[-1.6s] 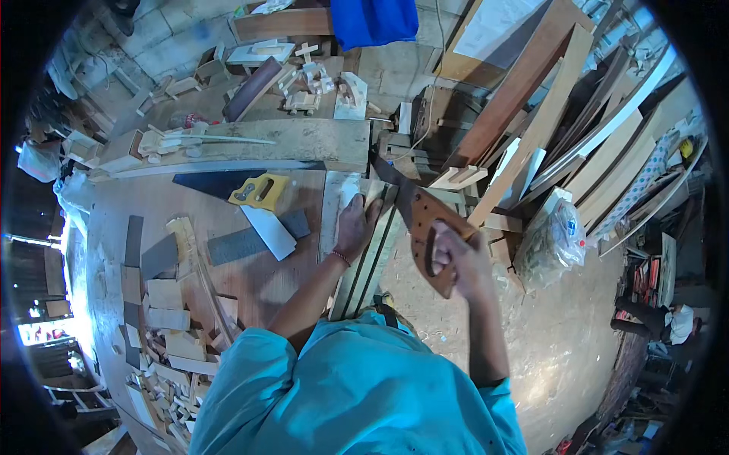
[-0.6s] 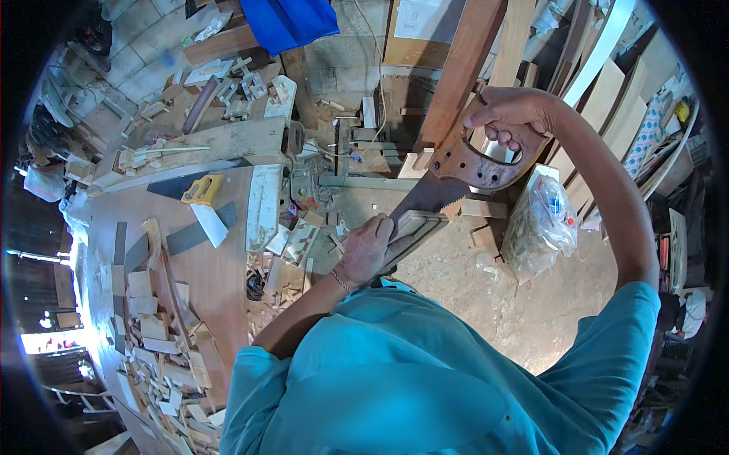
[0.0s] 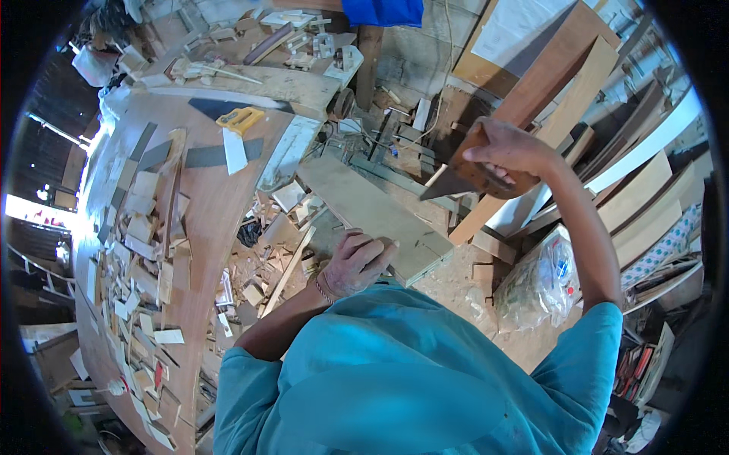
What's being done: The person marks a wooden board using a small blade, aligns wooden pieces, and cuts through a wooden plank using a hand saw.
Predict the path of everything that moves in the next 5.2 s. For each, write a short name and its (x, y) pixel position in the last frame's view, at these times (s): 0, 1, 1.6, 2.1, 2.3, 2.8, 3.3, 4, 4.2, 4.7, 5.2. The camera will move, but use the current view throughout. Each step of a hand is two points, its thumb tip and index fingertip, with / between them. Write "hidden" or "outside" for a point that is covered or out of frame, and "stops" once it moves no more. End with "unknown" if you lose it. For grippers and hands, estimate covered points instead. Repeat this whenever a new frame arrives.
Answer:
hand saw with brown wooden handle: (469, 173) (316, 154) (249, 172) (180, 238) (152, 269) (112, 320) (141, 325) (128, 334) (127, 334) (137, 327) (137, 327)
grooved wooden board: (370, 216) (215, 200) (182, 276) (154, 345) (141, 366) (149, 411) (169, 407) (147, 383) (136, 380) (168, 362) (177, 353)
left hand: (380, 261)/(396, 245) (262, 244)/(264, 262) (242, 284)/(249, 309) (203, 334)/(196, 336) (176, 356)/(170, 357) (160, 393)/(153, 393) (172, 385)/(163, 385) (135, 350)/(127, 346) (132, 349)/(125, 345) (165, 364)/(174, 369) (170, 353)/(179, 361)
right hand: (467, 155)/(475, 147) (263, 198)/(262, 149) (212, 235)/(189, 189) (156, 290)/(134, 268) (136, 321)/(118, 306) (115, 341)/(98, 337) (157, 327)/(146, 339) (123, 340)/(128, 345) (125, 334)/(126, 336) (143, 335)/(148, 340) (150, 316)/(157, 312)

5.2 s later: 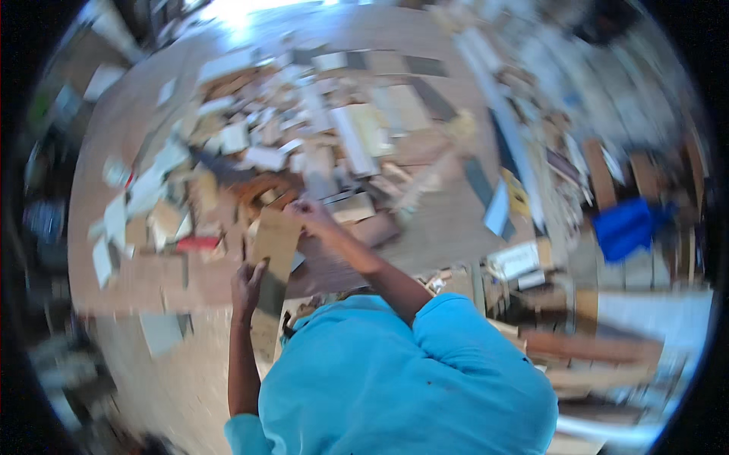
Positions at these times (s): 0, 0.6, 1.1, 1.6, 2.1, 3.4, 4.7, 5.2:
grooved wooden board: (272, 271) (366, 284) (442, 264) (427, 254) (278, 321) (251, 317) (248, 313) (249, 305)
thin dark marking tool: (244, 256) (244, 256) (244, 256) (244, 256) (244, 256) (214, 289) (188, 276) (200, 259)
left hand: (264, 262)/(259, 274) (366, 279)/(354, 277) (446, 260)/(428, 258) (425, 250)/(410, 256) (268, 324)/(271, 330) (238, 313)/(246, 324) (238, 311)/(242, 323) (238, 308)/(243, 319)
right hand: (290, 208)/(293, 209) (409, 252)/(416, 249) (484, 233)/(486, 236) (454, 205)/(444, 205) (274, 294)/(274, 282) (229, 288)/(225, 280) (200, 278)/(208, 271) (208, 263)/(218, 263)

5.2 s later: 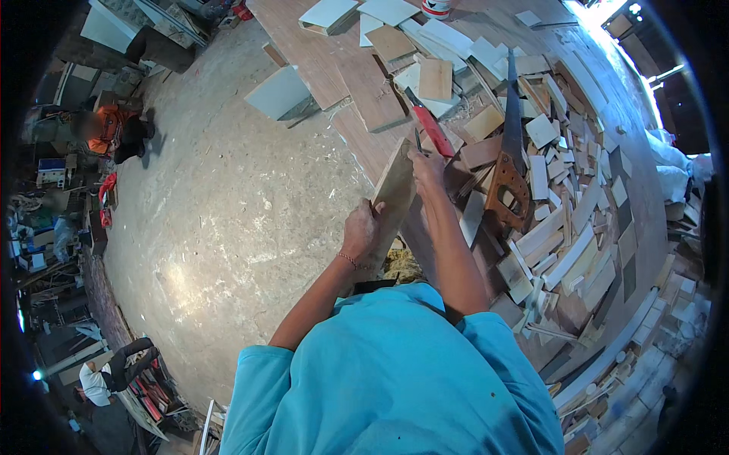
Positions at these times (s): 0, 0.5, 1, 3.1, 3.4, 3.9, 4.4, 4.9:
grooved wooden board: (387, 214) (388, 209) (385, 206) (351, 154) (356, 160) (348, 164) (389, 164) (374, 202)
thin dark marking tool: (417, 142) (403, 153) (403, 151) (449, 164) (456, 165) (467, 167) (480, 170) (439, 147)
left hand: (381, 205)/(369, 212) (381, 202)/(369, 209) (380, 197)/(367, 205) (344, 185)/(343, 175) (344, 189)/(341, 182) (331, 181)/(324, 179) (363, 200)/(356, 186) (373, 195)/(369, 200)
right hand: (410, 148)/(412, 158) (413, 161)/(407, 147) (413, 151)/(413, 149) (417, 168)/(428, 146) (425, 199)/(433, 158) (422, 234)/(449, 174) (439, 162)/(439, 159) (427, 137)/(426, 126)

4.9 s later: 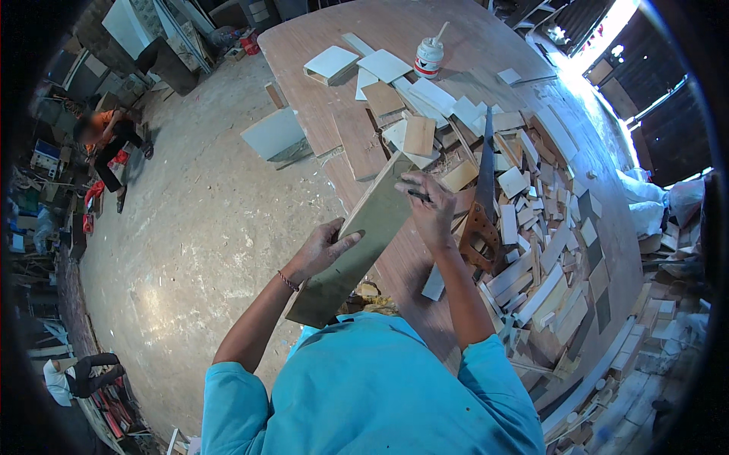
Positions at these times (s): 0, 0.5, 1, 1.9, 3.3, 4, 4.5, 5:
grooved wooden board: (359, 241) (364, 246) (362, 251) (354, 253) (390, 202) (413, 206) (395, 187) (407, 183)
thin dark marking tool: (418, 195) (411, 200) (413, 187) (399, 193) (466, 181) (448, 174) (440, 171) hidden
left hand: (359, 235)/(353, 240) (368, 242)/(367, 238) (365, 244)/(362, 242) (358, 244)/(360, 244) (375, 235)/(365, 227) (397, 207)/(375, 181) (390, 163)/(392, 170) (407, 162)/(410, 166)
right hand: (409, 187)/(408, 177) (409, 182)/(413, 181) (408, 186)/(410, 187) (394, 193)/(397, 184) (446, 180)/(441, 180) (428, 202)/(427, 194) (445, 171)/(436, 176) (462, 245)/(486, 238)

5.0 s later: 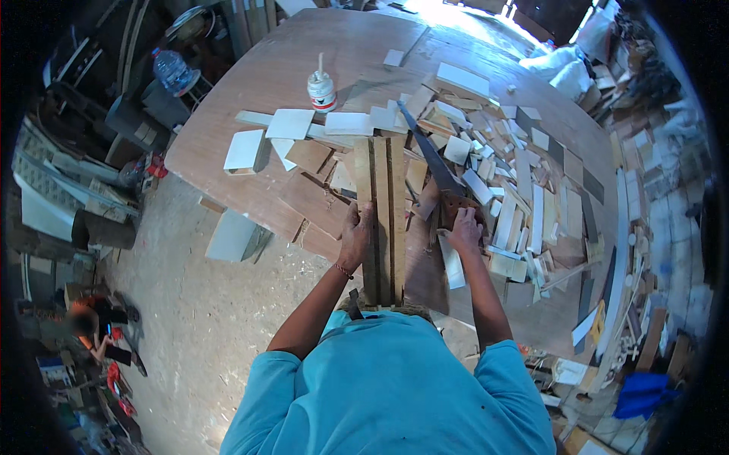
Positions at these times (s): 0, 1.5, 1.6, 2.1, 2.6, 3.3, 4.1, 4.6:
grooved wooden board: (382, 218) (354, 207) (353, 204) (349, 209) (338, 217) (335, 217) (336, 224) (339, 218)
left hand: (371, 204)/(373, 202) (367, 165)/(373, 173) (365, 167)/(372, 174) (360, 179)/(374, 187) (353, 193)/(365, 204) unknown
right hand: (451, 228)/(465, 209) (370, 285)/(377, 282) (370, 286)/(379, 283) (365, 222)/(368, 215) (334, 134)/(337, 126) (334, 133)/(338, 134) (328, 145)/(330, 145) (336, 142)/(341, 141)

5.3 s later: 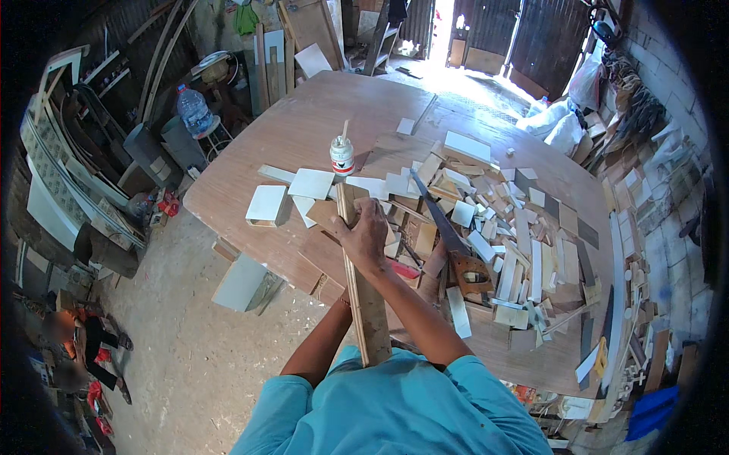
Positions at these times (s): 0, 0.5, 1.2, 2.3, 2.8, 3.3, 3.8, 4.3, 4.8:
hand saw with brown wooden handle: (453, 241) (453, 241) (463, 252) (598, 411) outside (599, 447) (606, 443) (609, 439) (609, 438)
grooved wooden board: (364, 279) (375, 282) (429, 293) (540, 404) (555, 413) (556, 409) (553, 411) stops
right hand: (337, 218)/(358, 202) (353, 222)/(364, 206) (451, 289)/(463, 282) (575, 425)/(573, 425) outside outside (587, 450)/(581, 453) (591, 444)/(586, 448) (588, 439)/(584, 443)

